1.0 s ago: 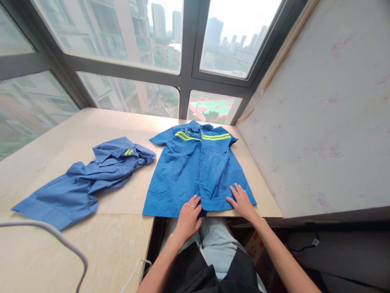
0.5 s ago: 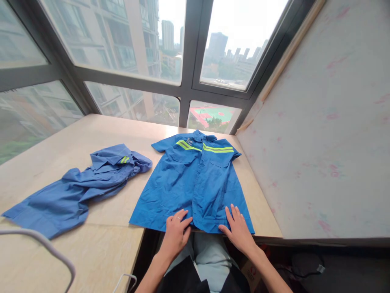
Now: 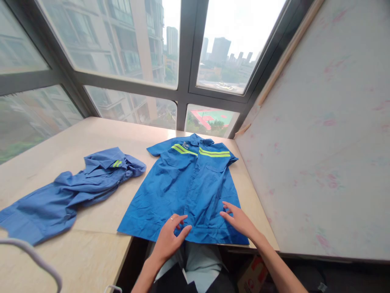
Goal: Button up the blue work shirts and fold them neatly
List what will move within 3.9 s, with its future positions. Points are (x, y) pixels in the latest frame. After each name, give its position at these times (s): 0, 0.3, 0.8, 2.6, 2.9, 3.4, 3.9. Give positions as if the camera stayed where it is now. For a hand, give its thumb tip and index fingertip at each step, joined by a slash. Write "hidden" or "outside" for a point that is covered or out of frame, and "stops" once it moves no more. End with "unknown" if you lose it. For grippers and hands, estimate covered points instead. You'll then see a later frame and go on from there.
bright blue work shirt with yellow stripes: (193, 184) (193, 184) hidden (186, 190) (188, 185) (189, 186) (190, 182)
left hand: (189, 225)/(188, 217) (194, 210)/(192, 197) (193, 210)/(195, 196) (190, 212)/(193, 198) (189, 213)/(191, 200) (187, 209)/(191, 203) (191, 211)/(193, 198)
right hand: (221, 212)/(221, 202) (227, 179)/(232, 174) unknown

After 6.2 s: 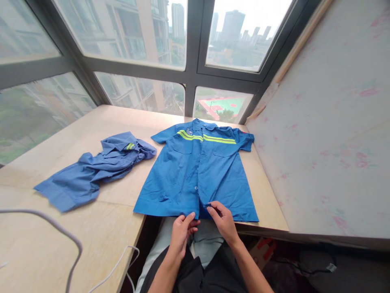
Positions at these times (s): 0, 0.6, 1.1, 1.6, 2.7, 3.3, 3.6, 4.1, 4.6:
left hand: (196, 211)/(192, 218) (198, 214)/(197, 226) (199, 213)/(194, 228) (196, 214)/(198, 220) (200, 205)/(201, 207) (200, 207)/(201, 210) (200, 208)/(201, 209) (200, 207)/(200, 209) (194, 210)/(195, 212)
right hand: (209, 207)/(207, 209) (204, 210)/(202, 211) (203, 209)/(201, 211) (202, 209)/(201, 211) (205, 203)/(200, 204) (205, 203)/(202, 208) (205, 203)/(202, 207) (204, 205)/(202, 210) (218, 194)/(214, 197)

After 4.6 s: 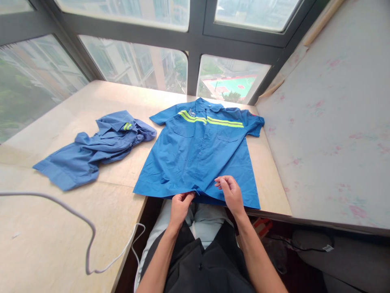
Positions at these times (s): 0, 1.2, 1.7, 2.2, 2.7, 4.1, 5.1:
left hand: (195, 192)/(196, 195) (201, 194)/(200, 195) (181, 198)/(179, 202) (180, 193)/(185, 201) (178, 171)/(175, 162) (166, 118)/(165, 115) (201, 177)/(204, 174)
right hand: (221, 178)/(217, 181) (205, 191)/(203, 190) (210, 193)/(209, 181) (219, 186)/(219, 174) (222, 189)/(224, 175) (217, 164)/(217, 152) (212, 175)/(203, 173)

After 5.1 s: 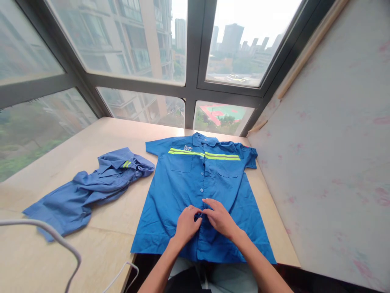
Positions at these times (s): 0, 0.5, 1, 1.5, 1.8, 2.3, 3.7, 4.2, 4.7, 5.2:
left hand: (199, 218)/(202, 214) (200, 216)/(201, 212) (199, 215)/(201, 213) (199, 213)/(202, 213) (203, 213)/(205, 214) (199, 216)/(202, 209) (198, 216)/(200, 210) (197, 218)/(201, 210) (201, 214)/(203, 215) (206, 208)/(200, 208)
right hand: (210, 215)/(201, 213) (209, 214)/(203, 213) (207, 214)/(202, 212) (206, 212)/(201, 209) (206, 211)/(201, 210) (205, 210)/(202, 211) (213, 213)/(203, 205) (206, 211)/(204, 213) (205, 211)/(207, 215) (208, 208)/(203, 209)

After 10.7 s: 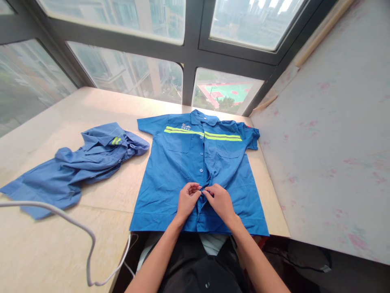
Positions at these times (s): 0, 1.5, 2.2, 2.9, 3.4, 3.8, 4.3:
left hand: (201, 192)/(199, 186) (200, 186)/(201, 187) (198, 206)/(197, 190) (183, 183)/(181, 171) (174, 188)/(167, 176) (170, 189)/(161, 177) (175, 181)/(170, 175)
right hand: (204, 190)/(203, 192) (204, 189)/(205, 193) (219, 197)/(220, 184) (208, 181)/(205, 172) (193, 174)/(191, 163) (194, 172)/(195, 160) (201, 175)/(200, 171)

